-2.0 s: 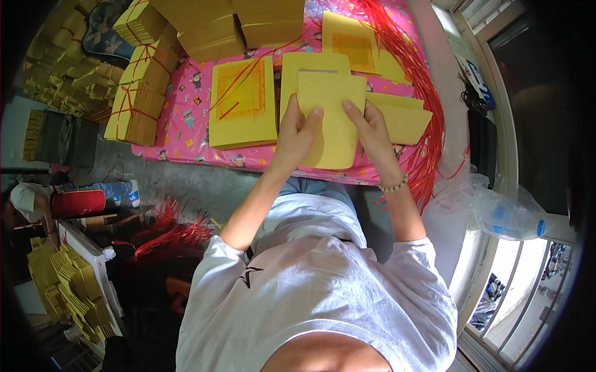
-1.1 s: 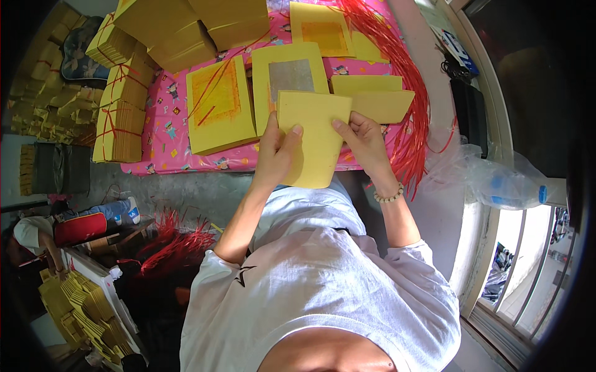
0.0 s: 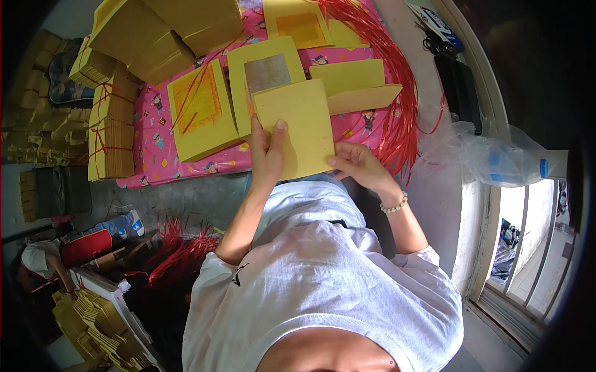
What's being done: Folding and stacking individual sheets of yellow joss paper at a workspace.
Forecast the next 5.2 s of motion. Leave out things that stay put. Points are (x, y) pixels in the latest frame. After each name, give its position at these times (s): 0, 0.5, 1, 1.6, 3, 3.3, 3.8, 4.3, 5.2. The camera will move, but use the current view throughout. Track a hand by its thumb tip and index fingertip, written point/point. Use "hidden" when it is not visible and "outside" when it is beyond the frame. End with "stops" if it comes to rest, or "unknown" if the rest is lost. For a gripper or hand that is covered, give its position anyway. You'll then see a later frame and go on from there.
yellow joss paper sheet with silver foil: (298, 128) (328, 126) (333, 109) (348, 89) stops
left hand: (282, 120)/(275, 106) (318, 112)/(316, 98) (333, 96)/(324, 89) (346, 76)/(331, 70) (356, 146)/(348, 114) (356, 146)/(349, 116) (358, 146)/(348, 115) (354, 132)/(325, 104) (359, 143)/(334, 108)
right hand: (330, 158)/(325, 155) (356, 94)/(356, 88) (361, 95)/(353, 94) (376, 85)/(373, 83) (372, 90)/(374, 93) (372, 94)/(377, 96) (369, 96)/(384, 97) stops

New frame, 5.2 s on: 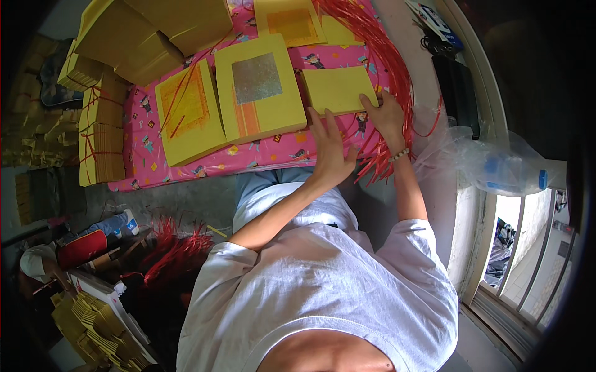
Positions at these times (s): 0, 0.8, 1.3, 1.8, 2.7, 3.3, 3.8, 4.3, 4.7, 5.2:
yellow joss paper sheet with silver foil: (339, 89) (321, 88) stops
yellow joss paper sheet with silver foil: (259, 86) (259, 86) (257, 85) (257, 85) (256, 80) (260, 88) (272, 84) (280, 82) (281, 84) (283, 86)
left hand: (351, 145)/(326, 109) (273, 143)/(268, 124) (249, 136)/(247, 128) (247, 129)/(246, 126) (256, 127)/(254, 113) (239, 114)/(241, 99) (255, 97)/(238, 76) (263, 86)/(261, 68) (256, 79)/(265, 68) (260, 80)/(267, 67)
right hand: (362, 97)/(376, 99) (301, 124)/(299, 105) (294, 118)/(296, 111) (291, 111)/(295, 109) (284, 103)/(290, 98) (270, 105)/(283, 52) (271, 109)/(273, 78) (280, 79)/(285, 63) (285, 75)/(284, 67) (292, 70)/(285, 69)

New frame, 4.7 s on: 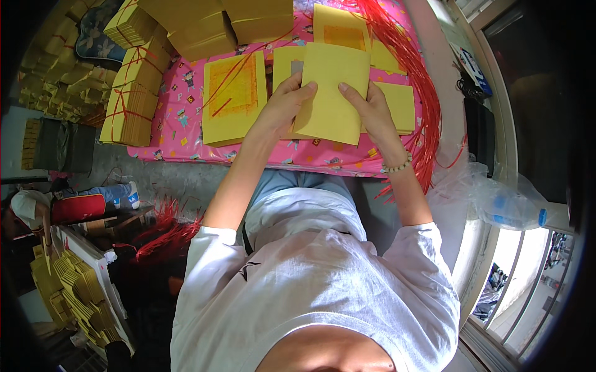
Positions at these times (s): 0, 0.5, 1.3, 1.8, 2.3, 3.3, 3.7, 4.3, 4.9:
yellow joss paper sheet with silver foil: (333, 93) (335, 95) (343, 103) (338, 104) (335, 100) (334, 114) (331, 120) (328, 119) (326, 112)
left hand: (316, 82)/(323, 75) (320, 84)/(326, 74) (331, 98)/(329, 80) (326, 90)/(326, 76) (324, 84)/(327, 77) (319, 104)/(317, 87) (318, 108)/(318, 94) (315, 103)/(316, 88) (315, 99)/(313, 82)
right hand: (343, 85)/(340, 78) (350, 82)/(341, 80) (354, 104)/(352, 90) (354, 86)/(352, 78) (349, 78)/(342, 79) (362, 92)/(356, 97) (370, 90)/(364, 95) (352, 112)/(344, 114) (345, 122)/(339, 121)

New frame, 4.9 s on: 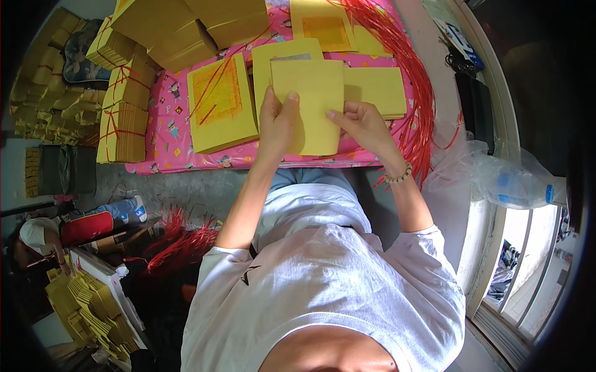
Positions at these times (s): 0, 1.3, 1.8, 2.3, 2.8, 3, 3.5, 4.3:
yellow joss paper sheet with silver foil: (308, 106) (325, 109) (357, 120) (377, 93) (374, 97) (375, 97) (376, 99) (372, 89)
left hand: (296, 94)/(293, 77) (304, 95)/(300, 77) (348, 105)/(342, 94) (359, 76)/(353, 64) (352, 85)/(350, 72) (351, 87)/(348, 75) (352, 86)/(352, 70) (290, 138)/(288, 118)
right hand: (330, 113)/(325, 113) (350, 103)/(346, 104) (381, 110)/(379, 106) (398, 95)/(397, 95) (394, 100)/(394, 100) (393, 101)/(399, 100) (394, 101)/(397, 102) (333, 128)/(333, 115)

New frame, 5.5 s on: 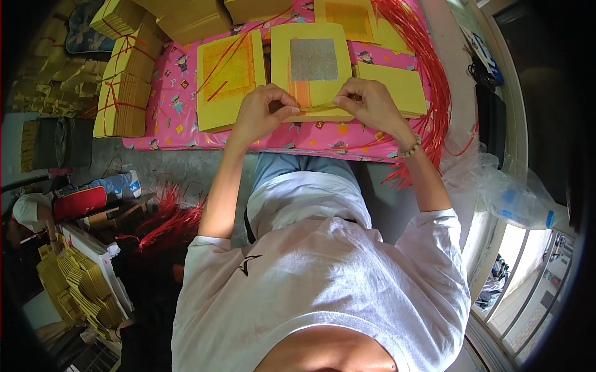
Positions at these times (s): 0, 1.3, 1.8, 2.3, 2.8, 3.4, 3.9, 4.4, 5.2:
yellow joss paper sheet with silver foil: (313, 67) (339, 74) (341, 74) (341, 76) (344, 74) (347, 77) (348, 82) (358, 89) (357, 94)
left hand: (295, 112)/(292, 108) (311, 93)/(308, 66) (323, 85)/(317, 57) (325, 83)/(320, 67) (333, 77)/(330, 52) (335, 67)/(338, 57) (339, 72)/(339, 63) (343, 91)/(336, 69) (342, 91)/(340, 71)
right hand: (339, 101)/(344, 99) (336, 101)/(345, 63) (343, 87)/(352, 55) (341, 92)/(352, 62) (344, 81)/(352, 63) (358, 64)/(358, 55) (359, 70)/(358, 59) (363, 92)/(363, 77) (365, 95)/(364, 79)

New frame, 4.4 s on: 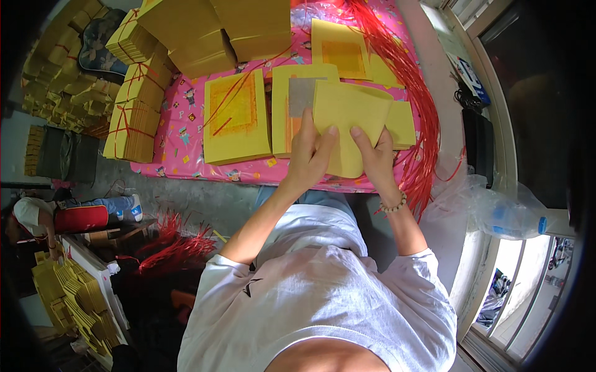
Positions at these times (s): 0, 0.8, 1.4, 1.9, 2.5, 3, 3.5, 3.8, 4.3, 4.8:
yellow joss paper sheet with silver foil: (347, 126) (346, 131) (335, 137) (331, 145) (327, 152) (328, 143) (330, 136) (328, 132) (328, 127) (351, 145)
left hand: (334, 128)/(328, 109) (332, 129)/(331, 111) (323, 125)/(323, 112) (320, 133)/(319, 118) (316, 138)/(318, 126) (319, 129)/(320, 120) (320, 122)/(319, 111) (319, 120)/(317, 104) (318, 118)/(311, 95) (346, 127)/(345, 116)
right hand: (353, 129)/(353, 114) (354, 131)/(353, 117) (353, 122)/(348, 115) (361, 119)/(356, 124) (345, 144)/(338, 142) (342, 152)/(337, 154) (343, 153)/(337, 151) (342, 160)/(339, 159) (348, 168)/(346, 168) (379, 148)/(374, 141)

